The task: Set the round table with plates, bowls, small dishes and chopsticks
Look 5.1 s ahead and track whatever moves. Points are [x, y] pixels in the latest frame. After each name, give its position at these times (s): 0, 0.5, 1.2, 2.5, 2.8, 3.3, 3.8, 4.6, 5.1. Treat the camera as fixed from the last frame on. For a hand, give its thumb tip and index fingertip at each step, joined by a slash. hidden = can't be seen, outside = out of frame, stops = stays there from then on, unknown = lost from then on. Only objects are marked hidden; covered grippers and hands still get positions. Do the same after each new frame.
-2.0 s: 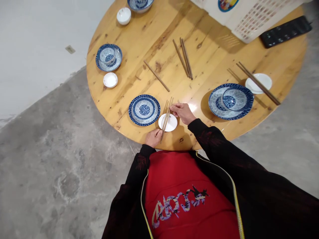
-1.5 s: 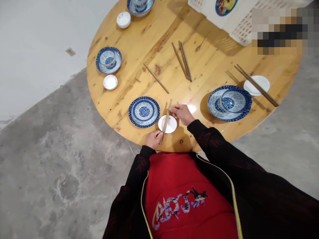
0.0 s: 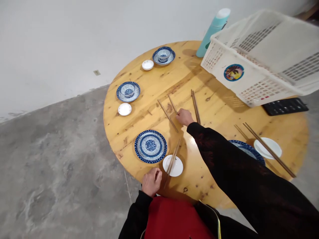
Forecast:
pair of wooden chopsticks: [173, 107] [166, 110] [166, 115] hidden [191, 133] [162, 158] [150, 165] [101, 147] [118, 114]
left hand: [160, 172]/[162, 175] [155, 173]/[157, 174] [153, 177]/[155, 178] [154, 173]/[157, 174] [152, 157]/[154, 152] [152, 172]/[153, 178] [136, 182]/[138, 184] [92, 158]/[97, 161] [105, 119]/[108, 124]
right hand: [178, 116]/[179, 114] [167, 117]/[171, 111] [175, 121]/[176, 117] unknown

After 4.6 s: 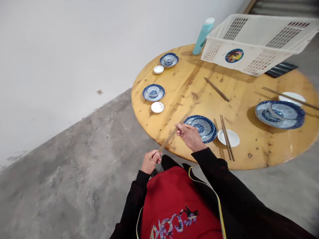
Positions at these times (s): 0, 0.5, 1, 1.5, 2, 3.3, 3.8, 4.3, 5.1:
pair of wooden chopsticks: [172, 134] [164, 109] [163, 104] [161, 103] stops
pair of wooden chopsticks: [217, 90] [217, 90] [217, 90] [217, 90] [217, 90] [217, 90] [218, 84] [199, 93] [181, 112]
left hand: [161, 152]/[162, 156] [149, 116]/[151, 121] [148, 109]/[149, 112] [150, 109]/[148, 113] [151, 106]/[150, 112] [151, 101]/[149, 109] unknown
right hand: [177, 125]/[178, 126] [169, 101]/[172, 104] [168, 98]/[170, 100] [165, 97]/[166, 100] [165, 95]/[165, 100] [189, 89]/[185, 93] [217, 88]/[220, 86] [195, 97]/[197, 96] [169, 109]/[167, 111]

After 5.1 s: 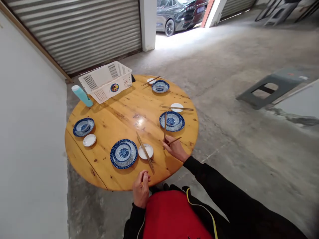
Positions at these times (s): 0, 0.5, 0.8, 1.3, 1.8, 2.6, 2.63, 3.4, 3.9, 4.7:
pair of wooden chopsticks: [166, 133] [177, 150] [183, 162] [189, 179] [171, 178] [115, 180] [115, 179] [100, 157] [96, 144] [95, 142]
left hand: [147, 174]/[149, 173] [169, 190]/[170, 189] [176, 192]/[175, 188] [197, 215]/[195, 221] [170, 215]/[170, 217] [104, 214]/[113, 214] [104, 212]/[113, 213] [85, 179]/[93, 181] [80, 155]/[81, 159] [80, 152]/[82, 155]
right hand: [163, 143]/[165, 145] [173, 159]/[174, 162] [175, 179]/[176, 178] [193, 188]/[192, 186] [172, 185]/[174, 186] [105, 183]/[111, 184] [105, 182]/[110, 183] [90, 157]/[97, 159] [92, 140]/[97, 141] [96, 134]/[98, 135]

